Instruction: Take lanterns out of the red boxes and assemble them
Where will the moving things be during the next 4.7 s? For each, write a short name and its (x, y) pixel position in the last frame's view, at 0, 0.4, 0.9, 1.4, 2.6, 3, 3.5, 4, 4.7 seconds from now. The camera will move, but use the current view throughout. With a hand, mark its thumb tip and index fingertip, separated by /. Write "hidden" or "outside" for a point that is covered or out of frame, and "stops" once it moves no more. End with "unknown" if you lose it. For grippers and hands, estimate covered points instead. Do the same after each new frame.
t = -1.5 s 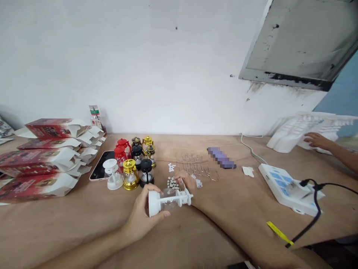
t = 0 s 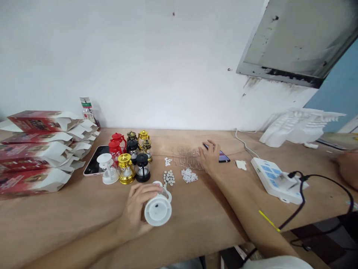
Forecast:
white mini lantern: (158, 205) (160, 202) (156, 194) (155, 193) (151, 190) (152, 187) (153, 189) stops
left hand: (159, 211)/(159, 197) (157, 205)/(162, 188) (155, 197)/(158, 183) (154, 199)/(156, 183) (151, 193)/(155, 182) (151, 191)/(153, 180) (152, 194)/(151, 184) (151, 193)/(153, 186) (151, 194)/(153, 187)
right hand: (200, 149)/(201, 144) (172, 201)/(166, 198) (171, 181)/(168, 182) (174, 161)/(171, 156) (163, 190)/(160, 192) (170, 174)/(170, 178) (180, 168)/(181, 170) (162, 185)/(162, 188) (163, 188)/(161, 190)

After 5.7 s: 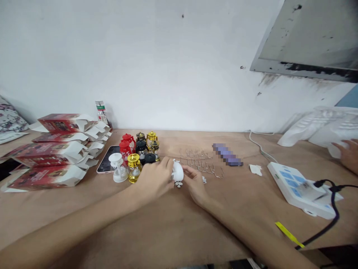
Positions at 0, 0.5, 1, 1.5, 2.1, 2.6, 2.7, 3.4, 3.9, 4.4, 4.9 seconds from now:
white mini lantern: (176, 171) (184, 165) (183, 163) (181, 155) (172, 133) (176, 136) (177, 136) (168, 138) (164, 142) (165, 144) (167, 147)
left hand: (169, 179)/(170, 169) (179, 165)/(183, 158) (176, 165)/(181, 159) (175, 159)/(184, 156) (167, 136)/(174, 135) (169, 139)/(177, 136) (170, 138)/(178, 133) (165, 140)/(172, 141) (168, 147)/(171, 149) (181, 154)/(180, 149) (160, 200)/(162, 201)
right hand: (175, 174)/(175, 170) (182, 168)/(181, 158) (182, 169)/(182, 160) (184, 167)/(186, 163) (180, 169)/(187, 173) (176, 152)/(178, 152) (178, 150)/(179, 150) (181, 160)/(178, 157) (178, 169)/(178, 166) (173, 170)/(172, 173) (168, 179)/(165, 178)

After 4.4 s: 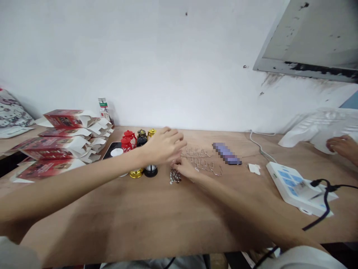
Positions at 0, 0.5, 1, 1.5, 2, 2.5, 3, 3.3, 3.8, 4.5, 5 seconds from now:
black mini lantern: (151, 169) (151, 169) (151, 169) (157, 163) (162, 165) (158, 175) (159, 178) (161, 181) (159, 175) (160, 175) (161, 178)
left hand: (181, 150)/(180, 146) (159, 193)/(161, 194) (165, 198)/(171, 197) (163, 191)/(167, 189) (166, 185)/(160, 162) (164, 182)/(160, 165) (164, 185)/(161, 169) (164, 188)/(163, 171) (162, 182)/(161, 166) stops
right hand: (173, 167)/(171, 169) (167, 175)/(165, 174) (162, 161)/(153, 154) (167, 156)/(161, 155) (159, 177)/(160, 168) (171, 180)/(171, 180) (181, 176)/(176, 176) (171, 182)/(166, 182) (176, 170)/(174, 172) (177, 172)/(173, 172) (174, 177)/(172, 174)

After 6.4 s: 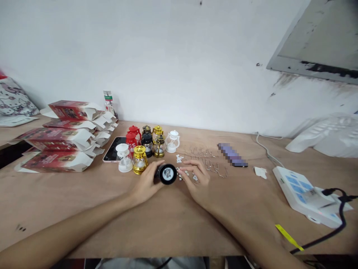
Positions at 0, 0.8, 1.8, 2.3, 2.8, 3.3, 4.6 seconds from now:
small white battery cover: hidden hidden hidden hidden (188, 162) (175, 172) (171, 175)
right hand: (181, 171)/(180, 172) (178, 178)/(175, 179) (186, 170)/(182, 161) (203, 179)/(198, 176) (193, 164)/(188, 164) (178, 182)/(171, 179) (174, 186)/(168, 179)

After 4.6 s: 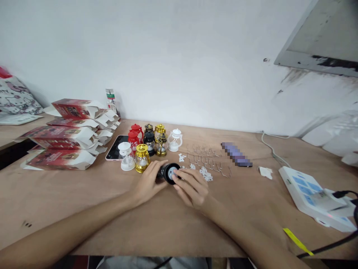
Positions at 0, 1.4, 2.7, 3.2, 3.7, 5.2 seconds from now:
left hand: (168, 180)/(170, 164) (169, 184)/(164, 171) (168, 182)/(165, 164) stops
right hand: (176, 186)/(170, 178) (178, 183)/(181, 174) (187, 157)/(182, 155) (190, 154)/(187, 150) (182, 166)/(181, 164) (220, 153)/(220, 155)

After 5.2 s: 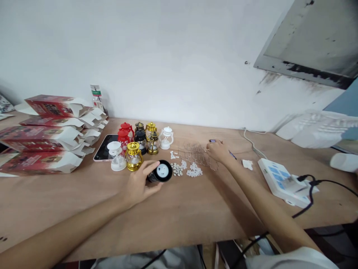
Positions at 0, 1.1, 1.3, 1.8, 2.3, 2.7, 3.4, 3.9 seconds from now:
thin wire lantern handle: hidden (215, 141) (189, 155) (181, 161) (181, 162) (179, 164) (179, 164) (180, 167)
small white battery cover: (163, 170) (150, 170) hidden hidden hidden hidden hidden hidden
left hand: (160, 180)/(159, 162) (160, 178)/(152, 160) (160, 173)/(151, 164) (158, 167)/(149, 165) (159, 167)/(150, 165) (161, 172)/(153, 167) (162, 173)/(153, 167) (163, 176)/(154, 170)
right hand: (209, 148)/(209, 150) (214, 138)/(215, 139) (193, 153)/(194, 155) (184, 161)/(185, 164) (183, 161)/(184, 164) (181, 162)/(182, 163) (183, 162)/(179, 161) (181, 165)/(177, 164)

